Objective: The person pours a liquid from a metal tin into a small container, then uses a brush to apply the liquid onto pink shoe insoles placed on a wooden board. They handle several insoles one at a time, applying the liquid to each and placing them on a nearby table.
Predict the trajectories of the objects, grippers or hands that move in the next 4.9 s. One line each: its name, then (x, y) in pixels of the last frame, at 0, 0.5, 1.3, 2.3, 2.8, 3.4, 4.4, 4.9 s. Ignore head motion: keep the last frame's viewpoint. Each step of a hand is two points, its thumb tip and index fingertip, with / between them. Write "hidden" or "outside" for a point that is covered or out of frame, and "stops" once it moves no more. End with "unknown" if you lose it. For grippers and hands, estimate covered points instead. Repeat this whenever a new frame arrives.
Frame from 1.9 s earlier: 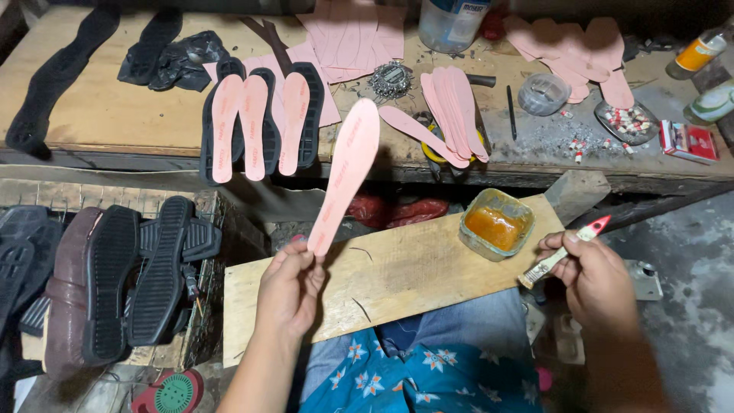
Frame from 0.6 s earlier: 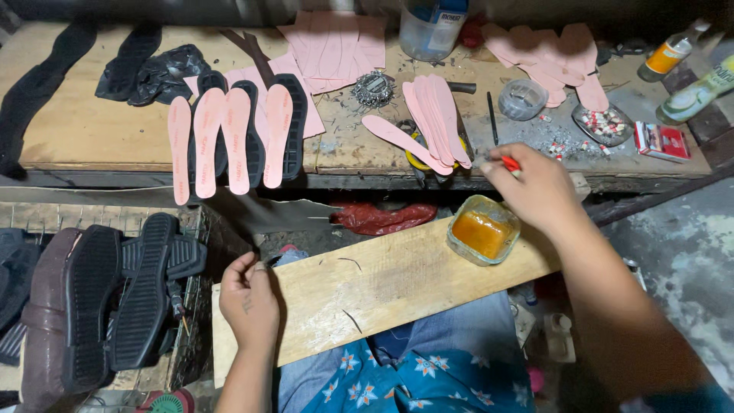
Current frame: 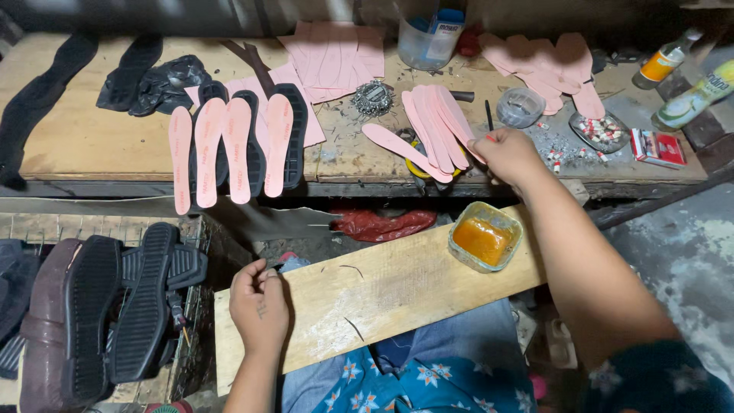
bunch of pink insoles: hidden hidden (340, 265) (367, 262) (388, 284) (395, 278) (393, 298) (395, 305)
brush with red-tipped handle: (481, 150) (480, 148) (420, 320) (420, 318) (530, 216) (581, 249) (560, 258) (587, 261)
small square glue container: (485, 237) (485, 237) (485, 237) (485, 237) (483, 237) (508, 254) stops
left hand: (271, 274)/(265, 264) (273, 274)/(266, 265) (358, 283)/(370, 266) (371, 297)/(381, 282) (379, 309)/(372, 278) (385, 301)/(381, 269) (386, 340)/(371, 308) (396, 327)/(410, 309)
right hand: (469, 143)/(478, 155) (454, 158)/(472, 158) (396, 314)/(394, 279) (407, 329)/(404, 309) (511, 229)/(520, 196) (557, 255)/(565, 233) (586, 244)/(567, 242) (617, 254)/(595, 250)

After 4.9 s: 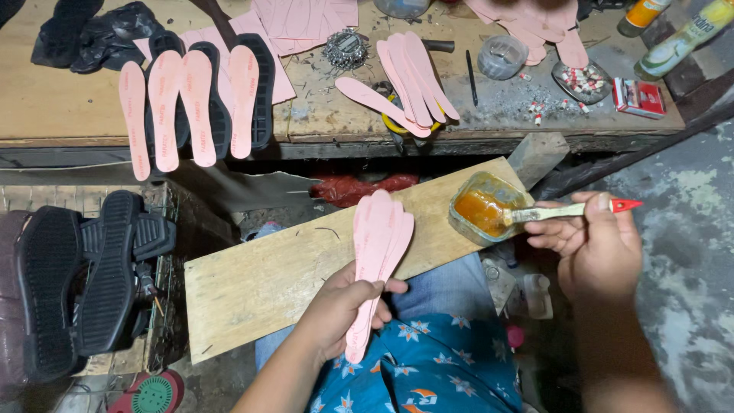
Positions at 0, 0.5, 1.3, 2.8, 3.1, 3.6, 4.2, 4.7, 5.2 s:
bunch of pink insoles: (374, 264) (370, 286) (365, 293) (365, 293) (364, 293) (364, 294) (365, 292) (363, 274) (366, 267)
brush with red-tipped handle: (564, 211) (582, 209) (426, 214) (393, 204) (390, 216) (378, 234) (402, 231) (436, 225) (434, 239)
left hand: (375, 285)/(390, 267) (368, 315)/(374, 274) (360, 321)/(373, 312) (367, 321)/(376, 320) (367, 321)/(376, 321) (366, 320)/(375, 318) (367, 321)/(375, 319) (368, 294)/(378, 292) (370, 276)/(381, 285)
right hand: (594, 202)/(573, 199) (559, 206)/(564, 201) (422, 212)/(412, 211) (378, 225)/(380, 223) (381, 228)/(384, 227) (371, 232)/(373, 223) (394, 238)/(390, 228) (412, 232)/(409, 230) (423, 246)/(420, 238)

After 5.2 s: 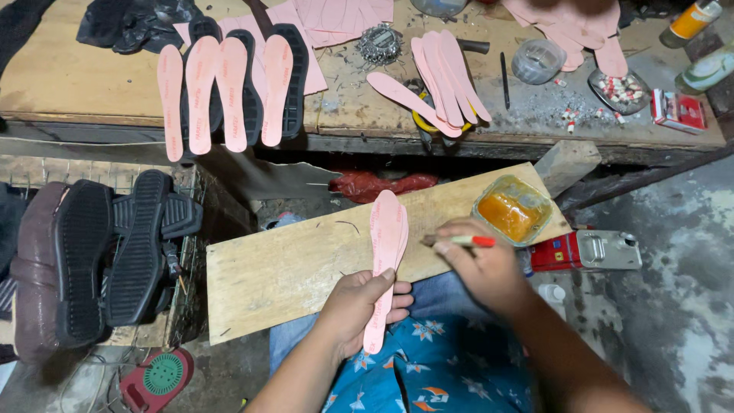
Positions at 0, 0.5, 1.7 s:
brush with red-tipped handle: (458, 241) (525, 201) (393, 254)
left hand: (389, 273)/(399, 283) (385, 313)/(394, 316) (383, 305)/(393, 309)
right hand: (446, 247)/(444, 239) (510, 207)/(521, 193) (386, 272)/(388, 261)

